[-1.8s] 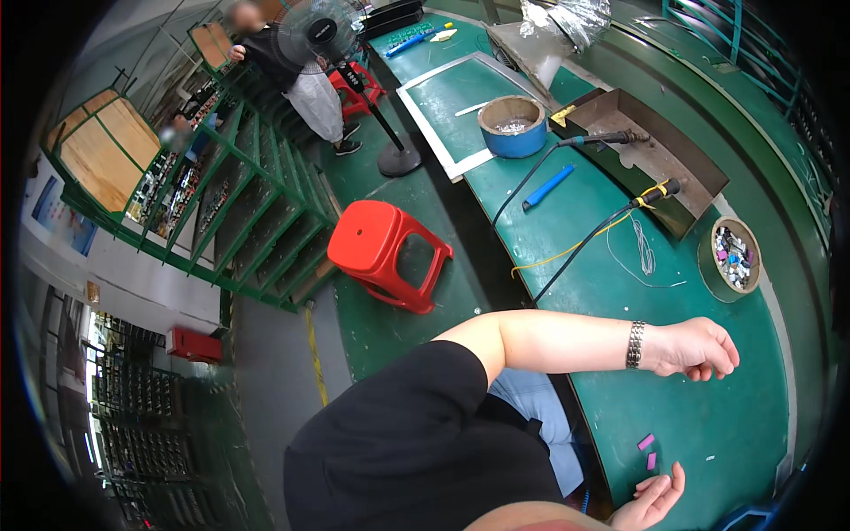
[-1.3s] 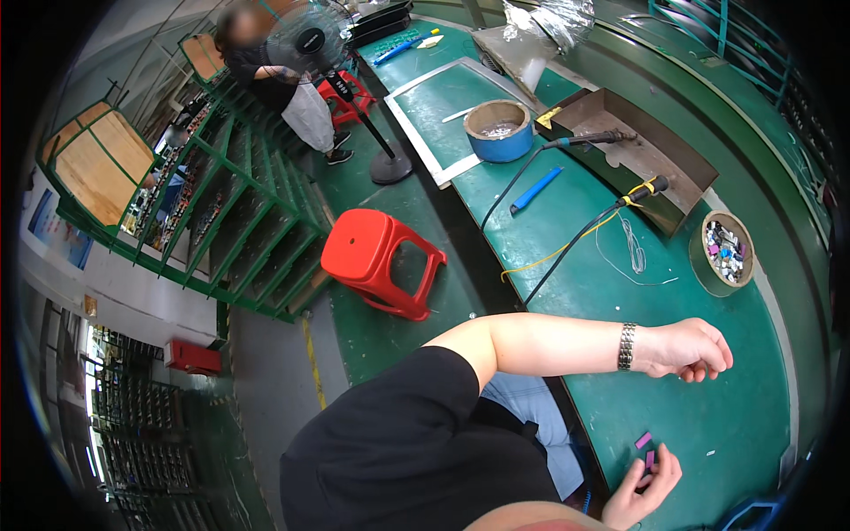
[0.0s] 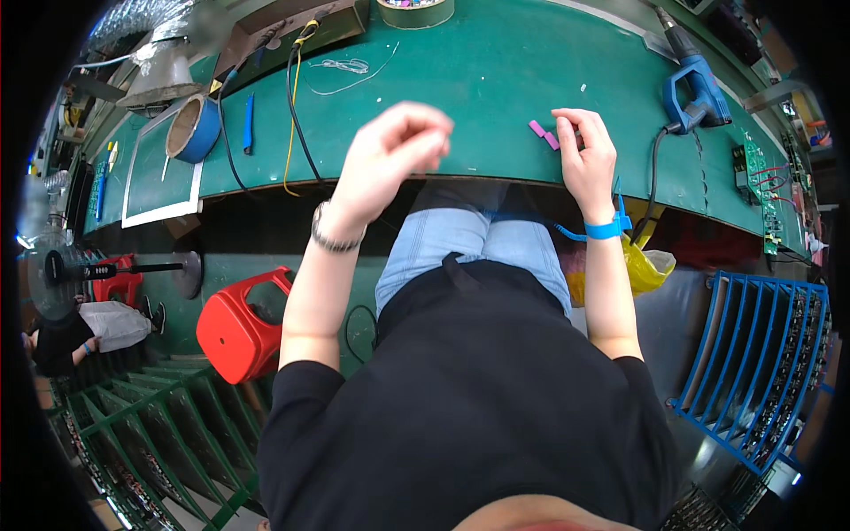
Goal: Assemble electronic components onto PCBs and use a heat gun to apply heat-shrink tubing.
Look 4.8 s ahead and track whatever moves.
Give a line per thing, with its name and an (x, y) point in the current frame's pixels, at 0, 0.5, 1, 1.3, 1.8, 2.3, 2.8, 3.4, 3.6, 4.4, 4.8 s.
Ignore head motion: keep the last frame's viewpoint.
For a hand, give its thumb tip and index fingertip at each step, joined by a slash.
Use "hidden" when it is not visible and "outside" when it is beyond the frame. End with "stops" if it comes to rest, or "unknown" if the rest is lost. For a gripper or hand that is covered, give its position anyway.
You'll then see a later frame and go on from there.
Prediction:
blue coiled grounding cord: (633, 211) (633, 211) (633, 211) (633, 211) (633, 211) (633, 211) (633, 211) (633, 211) (633, 211) (633, 211) (541, 214)
left hand: (435, 141)/(445, 133) (386, 200)/(386, 189) (383, 166)/(373, 156) (375, 172)/(360, 161) unknown
right hand: (562, 120)/(558, 115) (556, 121)/(554, 114) (554, 130)/(552, 121) (556, 134)/(552, 123) (665, 134)/(665, 125) (680, 100)/(697, 113) (696, 99)/(707, 117) (689, 96)/(699, 113) (696, 99)/(704, 118) (695, 100)/(705, 120) (703, 103)/(706, 100)

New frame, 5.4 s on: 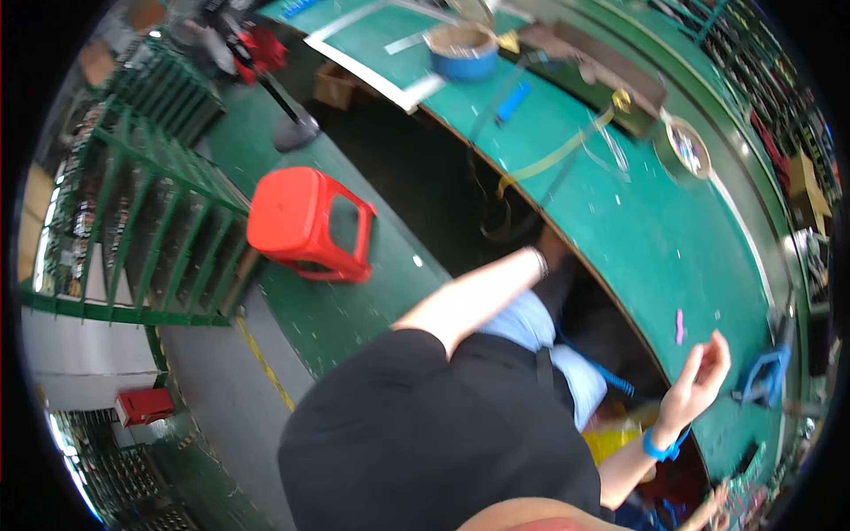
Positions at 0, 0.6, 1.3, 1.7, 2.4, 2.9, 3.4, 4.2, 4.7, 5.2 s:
blue coiled grounding cord: (611, 380) hidden hidden hidden hidden hidden hidden hidden hidden (566, 373)
left hand: (581, 232)/(584, 216) (579, 242)/(581, 234) (561, 252)/(561, 244) (555, 264)/(554, 256) (572, 360)/(574, 357) (579, 401)/(581, 400) (611, 404)/(613, 403) (560, 344)/(560, 343) (542, 312)/(527, 319) (466, 288)/(465, 301)
right hand: (700, 349)/(715, 335) (643, 331)/(646, 323) (641, 331)/(642, 326) (642, 329)/(643, 324) (635, 322)/(640, 317) (633, 326)/(638, 326) (625, 330)/(629, 328) (617, 331)/(618, 326) (642, 338)/(636, 334) (594, 440)/(586, 439)

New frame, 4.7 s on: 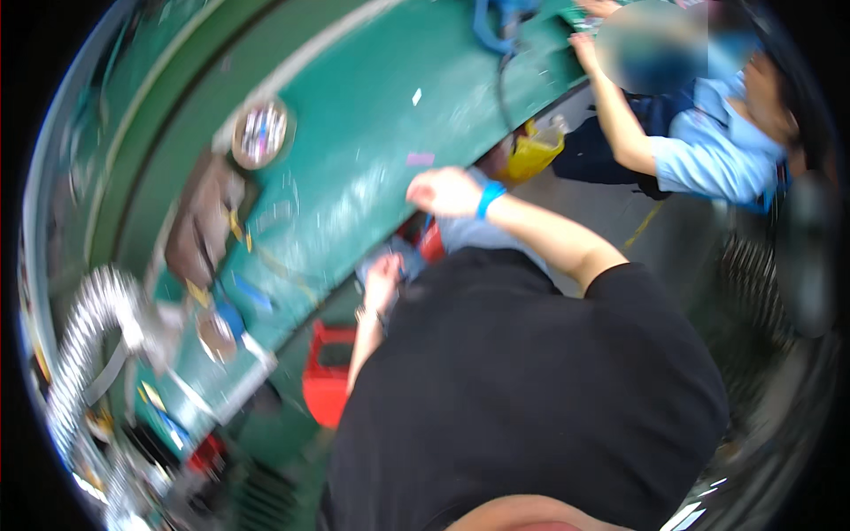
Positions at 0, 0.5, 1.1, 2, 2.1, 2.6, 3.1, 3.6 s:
blue coiled grounding cord: hidden (443, 234) (457, 258) (437, 300) (425, 316) (270, 445) (277, 428) (207, 436)
left hand: (397, 259)/(402, 265) (384, 318)/(392, 314) (350, 358)/(357, 351) (398, 363)/(400, 349) (390, 376)/(392, 362) (357, 481)/(352, 472) (323, 492)/(318, 484) (249, 479)/(249, 469)
right hand: (420, 198)/(416, 197) (502, 210)/(501, 211) (554, 236)/(553, 236) (476, 246)/(469, 244) (440, 275)/(427, 273) outside unknown

